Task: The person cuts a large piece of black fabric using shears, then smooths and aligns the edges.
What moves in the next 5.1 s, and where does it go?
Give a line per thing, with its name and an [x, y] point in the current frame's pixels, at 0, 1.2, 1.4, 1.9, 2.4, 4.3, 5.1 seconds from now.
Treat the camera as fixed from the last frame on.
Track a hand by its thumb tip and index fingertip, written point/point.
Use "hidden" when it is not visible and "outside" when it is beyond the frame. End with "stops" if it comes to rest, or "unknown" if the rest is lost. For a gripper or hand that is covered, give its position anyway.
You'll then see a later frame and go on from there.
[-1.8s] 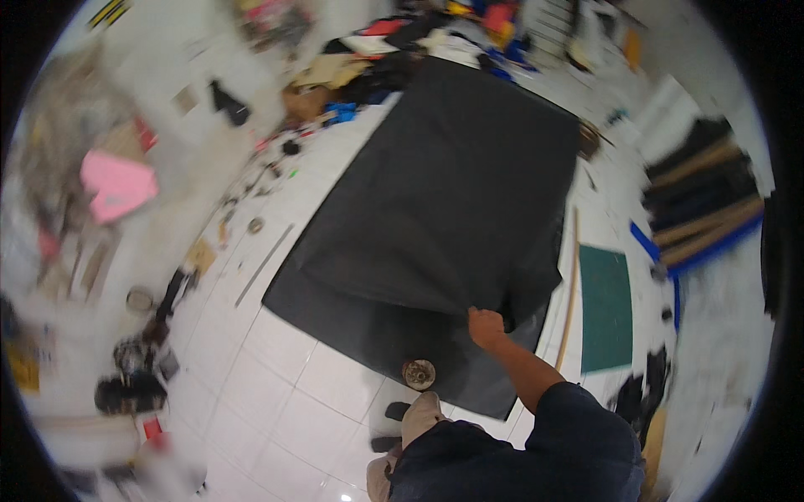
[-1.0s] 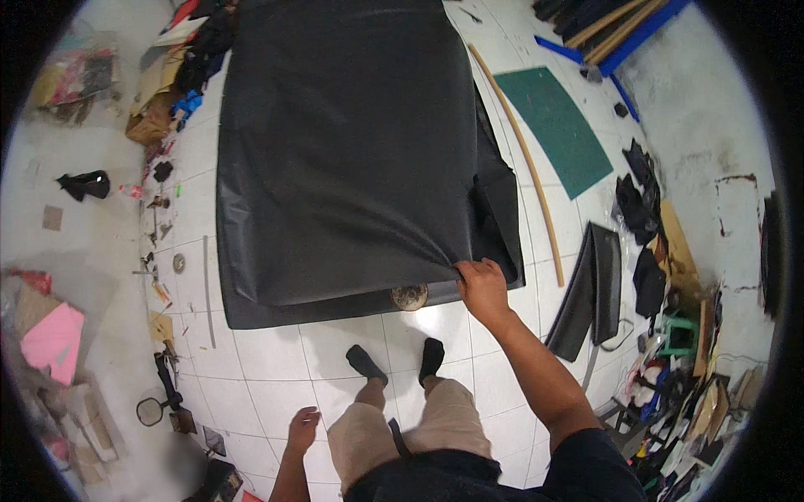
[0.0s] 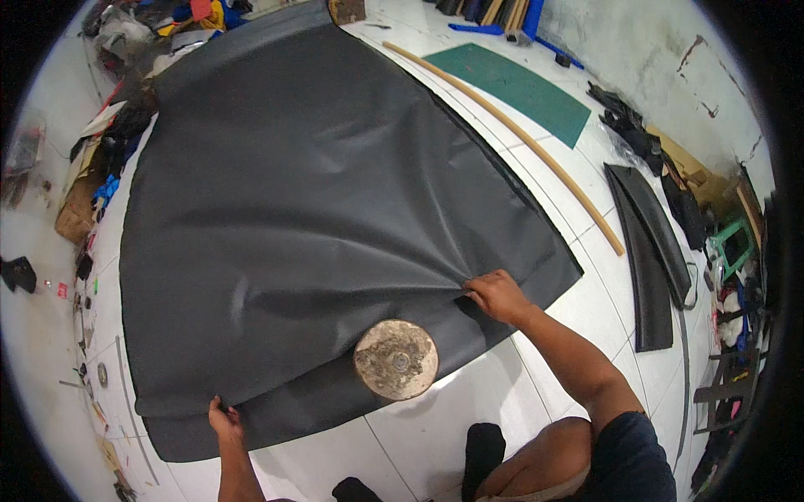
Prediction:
large black fabric sheet: [314, 207] [318, 219] [325, 236] [349, 250] [375, 234] [373, 228] [389, 238]
round rusty tin can: [396, 359] [403, 368] [408, 406] [439, 457] stops
left hand: [218, 393]/[225, 398] [256, 388]/[272, 393] [257, 388]/[270, 398] [269, 399]/[272, 412] [264, 414]/[267, 422] [251, 420]/[253, 422] [239, 431]/[249, 432]
right hand: [474, 296]/[472, 289] [406, 384]/[406, 363] [415, 423]/[410, 402] [447, 429]/[444, 414] [552, 265]/[556, 277] [576, 256]/[593, 253] [581, 274]/[586, 276]

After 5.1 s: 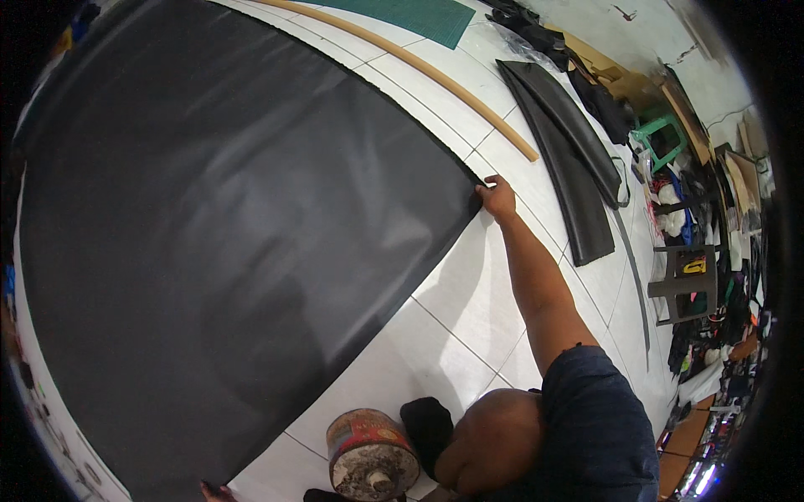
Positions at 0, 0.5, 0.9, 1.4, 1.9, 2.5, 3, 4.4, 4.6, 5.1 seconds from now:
large black fabric sheet: [220, 220] [227, 241] [221, 244] [217, 239] [221, 240] [192, 306] [132, 355] [105, 292] [103, 275] [175, 215]
left hand: [198, 481]/[206, 476] [204, 484]/[213, 485] [205, 484]/[209, 483] [204, 483]/[208, 482] [207, 483]/[214, 483] [211, 476]/[218, 480] [189, 497]/[195, 497] [264, 451]/[243, 438] [268, 445]/[252, 431] [263, 447]/[239, 427]
right hand: [476, 186]/[482, 186] [476, 188]/[481, 185] [474, 187]/[481, 185] [474, 186]/[481, 187] [477, 185]/[484, 188] [367, 346]/[350, 339] [368, 331]/[355, 327] [370, 334]/[361, 323] [365, 350]/[355, 335] [397, 468]/[374, 460]

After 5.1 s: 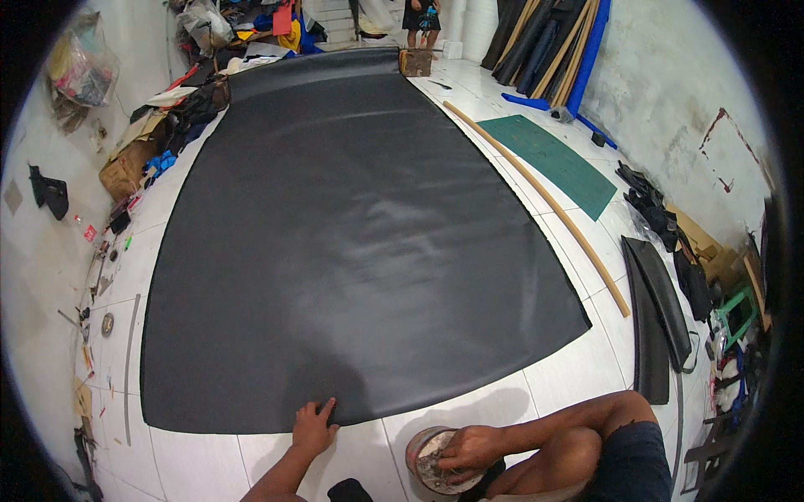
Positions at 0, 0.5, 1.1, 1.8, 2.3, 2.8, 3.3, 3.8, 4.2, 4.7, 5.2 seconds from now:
round rusty tin can: [442, 459] [451, 417] [443, 384] [447, 365] [433, 358] stops
left hand: [336, 429]/[332, 403] [333, 428]/[331, 401] [330, 442]/[326, 415] [432, 351]/[416, 347] outside [437, 84]/[422, 106] [424, 81]/[417, 93] [414, 68]/[411, 77] [430, 40]/[427, 47] [492, 42]/[495, 48] [465, 135]/[462, 144]
right hand: [455, 481]/[444, 466] [454, 425]/[467, 411] [445, 385]/[458, 377] [495, 473]/[491, 444] [634, 488]/[623, 488] [663, 293]/[656, 306] [591, 132]/[593, 140] [471, 41]/[473, 47] [463, 36]/[461, 42] [453, 46]/[453, 50] [412, 98]/[414, 97]

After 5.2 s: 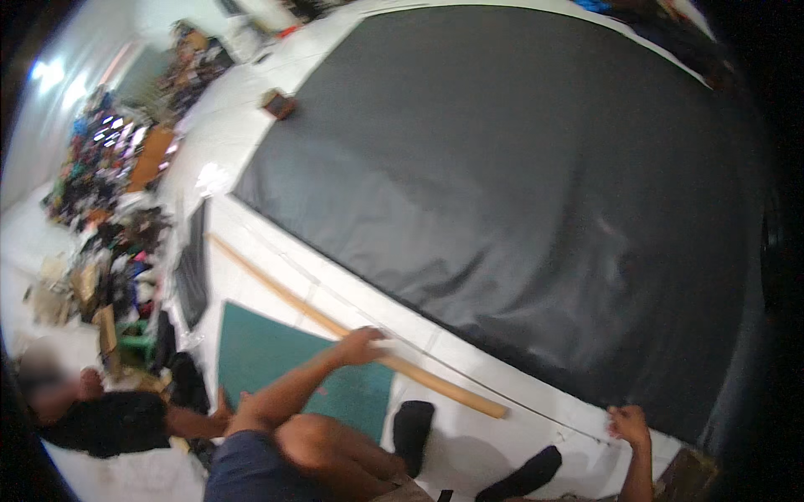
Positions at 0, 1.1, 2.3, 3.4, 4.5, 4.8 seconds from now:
large black fabric sheet: [515, 182] [579, 260] [570, 266] [651, 333] [666, 348] [628, 319]
left hand: [392, 350]/[392, 333] [384, 299]/[373, 295] [390, 300]/[386, 302] [444, 346]/[463, 321] [457, 350]/[477, 325] [470, 365]/[486, 338]
right hand: [618, 414]/[621, 424] [573, 387]/[589, 373] [582, 393]/[588, 383] unknown

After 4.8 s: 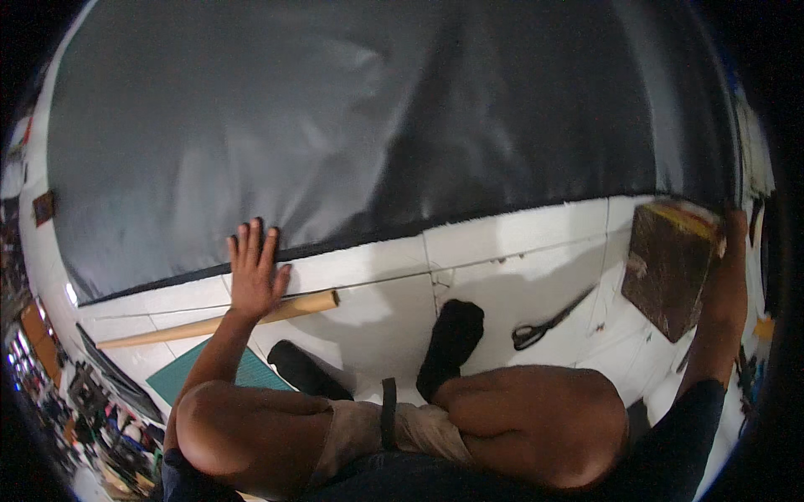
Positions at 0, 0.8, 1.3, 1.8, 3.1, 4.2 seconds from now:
large black fabric sheet: [358, 100] [100, 127] stops
long cardboard tube: [207, 326] [207, 326] [191, 337] [132, 268] [164, 110] [172, 213]
left hand: [285, 265]/[274, 228] [217, 248]/[186, 235] [187, 310]/[182, 333] [171, 245]/[160, 245] [193, 255]/[171, 257] [175, 263]/[160, 264]
right hand: [738, 196]/[748, 207] [412, 238]/[416, 188] [366, 297]/[349, 255] [366, 257]/[350, 221] [376, 187]/[373, 140] [363, 211]/[346, 173]

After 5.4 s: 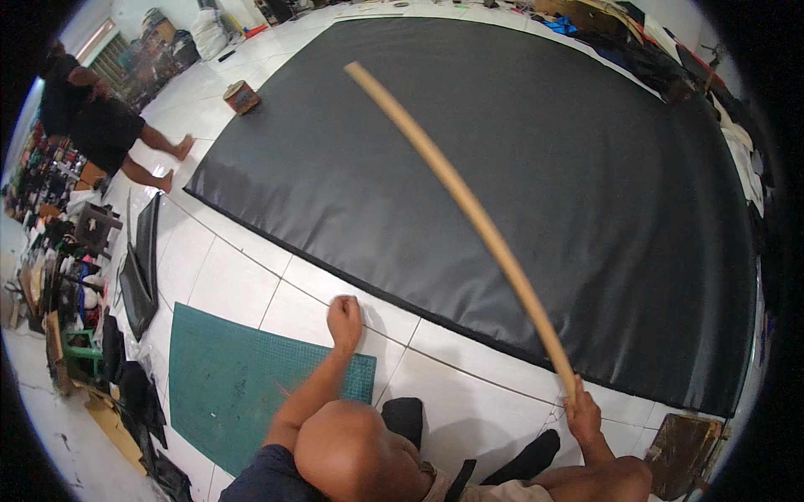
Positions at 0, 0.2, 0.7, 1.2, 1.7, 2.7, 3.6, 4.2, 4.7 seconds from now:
large black fabric sheet: [484, 176] [484, 176] [484, 176] [484, 176] [467, 207] [459, 230] [569, 211] [586, 244] [593, 265]
long cardboard tube: [475, 211] [361, 288] [331, 333] [325, 319] stops
black shears: hidden hidden [602, 478] [602, 478] [602, 478] [602, 478] [583, 478] [547, 497] [497, 441]
left hand: [353, 299]/[351, 300] [387, 338]/[384, 341] [318, 305]/[291, 307] [345, 281]/[323, 267] [364, 267]/[355, 271] [351, 267]/[353, 270] [453, 296]/[460, 275] [538, 376]/[552, 360] [543, 375]/[554, 366]
right hand: [566, 402]/[580, 376] [517, 410]/[522, 382] [565, 376]/[581, 349] [573, 383]/[589, 361] [637, 348]/[636, 345] [542, 501]/[547, 476] [569, 479]/[580, 482] [542, 496]/[546, 500] [544, 455]/[531, 453]

